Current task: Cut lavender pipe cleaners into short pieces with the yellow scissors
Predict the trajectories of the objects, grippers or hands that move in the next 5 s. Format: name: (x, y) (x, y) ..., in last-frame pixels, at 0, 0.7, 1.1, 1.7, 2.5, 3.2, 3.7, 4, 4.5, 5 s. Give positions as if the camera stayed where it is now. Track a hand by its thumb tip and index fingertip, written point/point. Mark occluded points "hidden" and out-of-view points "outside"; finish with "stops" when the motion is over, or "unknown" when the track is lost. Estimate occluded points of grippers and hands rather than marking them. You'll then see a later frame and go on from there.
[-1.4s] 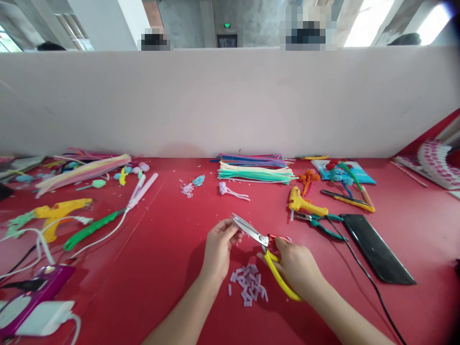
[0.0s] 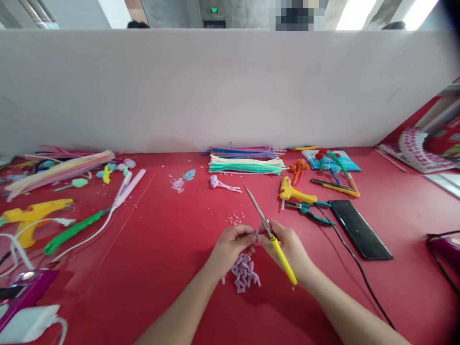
yellow-handled scissors: (271, 235) (265, 235) (259, 235) (258, 236) (258, 236) (265, 237) (262, 238) (265, 228) (256, 237) (255, 237)
short lavender pipe cleaner piece: (257, 236) (255, 235) (228, 213) (225, 212) (226, 211) (257, 235) (255, 239) (244, 224) (225, 212) (224, 212)
left hand: (256, 235)/(260, 240) (255, 238)/(256, 239) (230, 218)/(230, 217) (227, 218)/(229, 216) (227, 217)/(229, 215) (256, 238)/(259, 244) (257, 243)/(261, 243) (246, 229)/(246, 230) (227, 219)/(227, 219) (226, 220)/(227, 218)
right hand: (264, 237)/(264, 239) (261, 239)/(268, 242) (257, 244)/(271, 242) (256, 244)/(269, 243) (257, 244)/(271, 246) (262, 240)/(268, 243) (265, 241)/(266, 243) (261, 237)/(272, 237) (255, 246)/(268, 244) (255, 245)/(268, 245)

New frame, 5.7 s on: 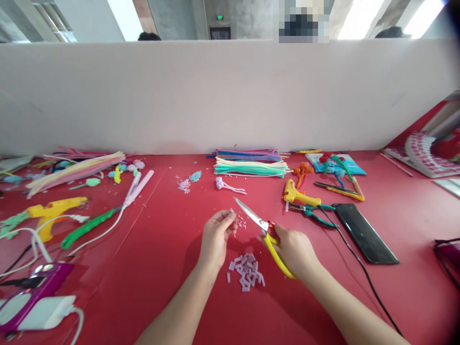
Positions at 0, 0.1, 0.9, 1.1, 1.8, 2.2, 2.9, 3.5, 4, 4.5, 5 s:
yellow-handled scissors: (267, 232) (269, 227) (275, 229) (272, 230) (279, 227) (278, 226) (284, 222) (276, 220) (273, 222) (271, 230) (271, 230)
short lavender pipe cleaner piece: (232, 212) (233, 211) (263, 237) (262, 238) (263, 237) (263, 237) (287, 234) hidden hidden hidden hidden
short lavender pipe cleaner piece: hidden hidden hidden hidden hidden hidden hidden hidden (260, 262) (259, 238) (261, 238)
left hand: (233, 218)/(233, 216) (235, 218)/(236, 216) (261, 241)/(262, 241) (261, 242)/(262, 244) (264, 240)/(263, 247) (262, 240)/(262, 245) (239, 227)/(246, 226) (259, 262)/(269, 267) (258, 262)/(262, 265) (257, 237)/(255, 232) (260, 242)/(262, 243)
right hand: (266, 239)/(277, 238) (269, 235)/(278, 230) (269, 238)/(270, 242) (269, 239)/(268, 243) (272, 238)/(270, 242) (270, 237)/(270, 242) (289, 227)/(291, 232) (282, 225)/(283, 228) (280, 229)/(280, 230) (268, 241)/(266, 244) (267, 240)/(268, 243)

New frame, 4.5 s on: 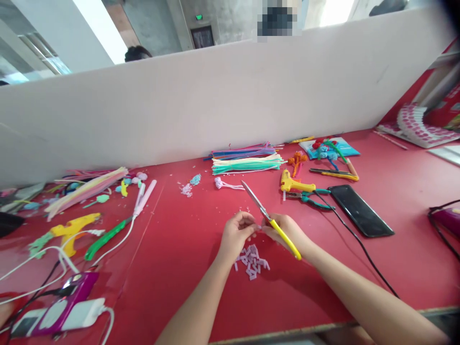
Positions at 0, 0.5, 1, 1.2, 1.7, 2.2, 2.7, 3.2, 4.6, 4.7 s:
yellow-handled scissors: (269, 218) (269, 219) (267, 222) (270, 221) (263, 226) (263, 226) (263, 226) (263, 226) stops
short lavender pipe cleaner piece: (259, 227) (260, 227) (260, 228) (262, 227) (233, 208) (230, 207) (230, 208) (230, 207) (240, 211) (236, 208)
left hand: (256, 227)/(254, 223) (260, 231)/(262, 232) (258, 234)/(260, 236) (260, 231)/(262, 234) (235, 213)/(236, 211) (233, 213)/(234, 211) (234, 213)/(235, 210) (233, 213)/(234, 210) (241, 215)/(242, 215) (238, 214)/(239, 213)
right hand: (267, 229)/(266, 232) (267, 228)/(268, 231) (267, 230)/(269, 232) (267, 228)/(268, 229) (262, 234)/(275, 231) (263, 232)/(276, 230) (264, 232)/(277, 233) (265, 231)/(277, 231) (264, 230)/(275, 225) (263, 232)/(274, 227)

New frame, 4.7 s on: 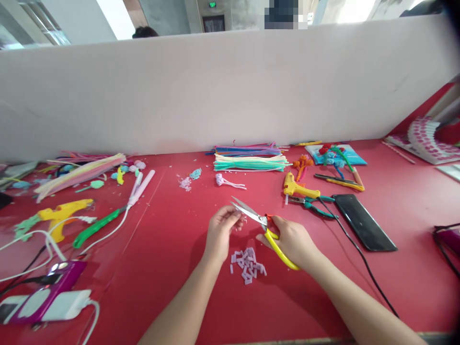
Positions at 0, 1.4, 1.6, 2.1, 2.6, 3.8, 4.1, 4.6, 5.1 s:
yellow-handled scissors: (265, 226) (263, 230) (264, 228) (275, 221) (275, 222) (262, 230) (262, 230) (265, 226) (275, 225)
short lavender pipe cleaner piece: (237, 209) (233, 207) (234, 207) (254, 220) (264, 232) (231, 208) (231, 208) (234, 208) (255, 221)
left hand: (239, 215)/(240, 214) (236, 213)/(236, 211) (236, 213)/(237, 212) (253, 224)/(256, 225) (266, 237)/(266, 236) (235, 215)/(235, 214) (235, 214)/(236, 213) (236, 213)/(237, 211) (256, 226)/(260, 230)
right hand: (263, 236)/(274, 231) (263, 236)/(277, 237) (264, 235)/(278, 237) (269, 226)/(269, 229) (271, 231)/(272, 234) (262, 236)/(275, 236) (262, 237)/(275, 237) (264, 232)/(277, 234) (267, 228)/(268, 231)

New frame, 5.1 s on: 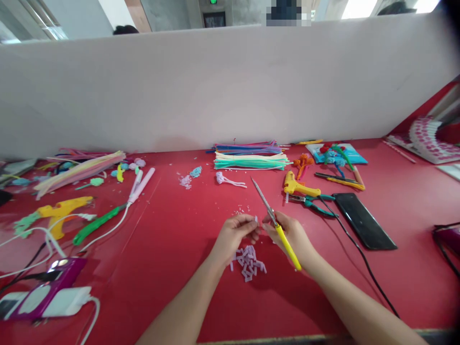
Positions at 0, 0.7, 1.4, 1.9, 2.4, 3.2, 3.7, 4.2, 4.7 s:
yellow-handled scissors: (275, 223) (266, 223) (261, 228) (261, 228) (263, 228) (280, 219) (268, 222) (261, 227) (262, 228)
short lavender pipe cleaner piece: (256, 219) (248, 213) (232, 203) (231, 203) (232, 203) (264, 229) (246, 211) (231, 205) (232, 205)
left hand: (257, 224)/(260, 228) (250, 219)/(251, 219) (235, 209)/(237, 208) (235, 210)/(237, 208) (235, 210)/(237, 208) (264, 232)/(266, 235) (248, 219)/(248, 218) (235, 212)/(236, 210) (235, 211)/(235, 209)
right hand: (267, 226)/(269, 229) (265, 232)/(274, 228) (259, 235)/(271, 233) (260, 235)/(273, 236) (262, 234)/(275, 236) (270, 229)/(270, 231) (265, 232)/(275, 229) (261, 234)/(274, 235) (260, 235)/(274, 236)

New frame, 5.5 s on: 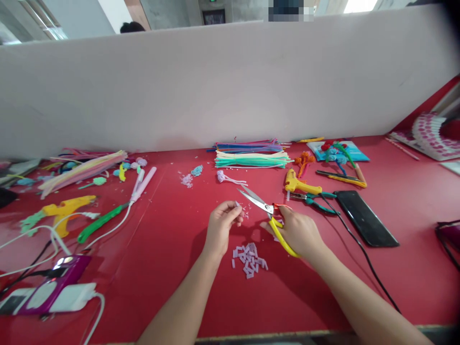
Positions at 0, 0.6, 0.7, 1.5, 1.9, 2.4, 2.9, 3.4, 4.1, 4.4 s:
yellow-handled scissors: (271, 215) (277, 218) (286, 209) (277, 211) (267, 227) (270, 223) (267, 228) (266, 221) (262, 225) (262, 226)
short lavender pipe cleaner piece: (237, 204) (269, 226) (279, 223) hidden hidden hidden hidden hidden hidden hidden
short lavender pipe cleaner piece: hidden hidden hidden hidden (256, 240) (262, 231) (260, 228) (239, 206) (232, 203) (232, 202)
left hand: (239, 210)/(239, 209) (265, 230)/(267, 232) (259, 224)/(261, 228) (257, 243)/(257, 245) (252, 240)/(255, 238) (254, 241)/(261, 236) (263, 235)/(269, 231) (239, 210)/(239, 208) (234, 209)/(235, 208) (235, 209)/(235, 207)
right hand: (270, 223)/(281, 219) (276, 224)/(277, 227) (284, 220)/(284, 225) (282, 217)/(287, 220) (270, 233)/(274, 236) (273, 232)/(273, 234) (271, 234)/(272, 235) (264, 230)/(274, 223) (261, 233)/(274, 230) (262, 232)/(275, 231)

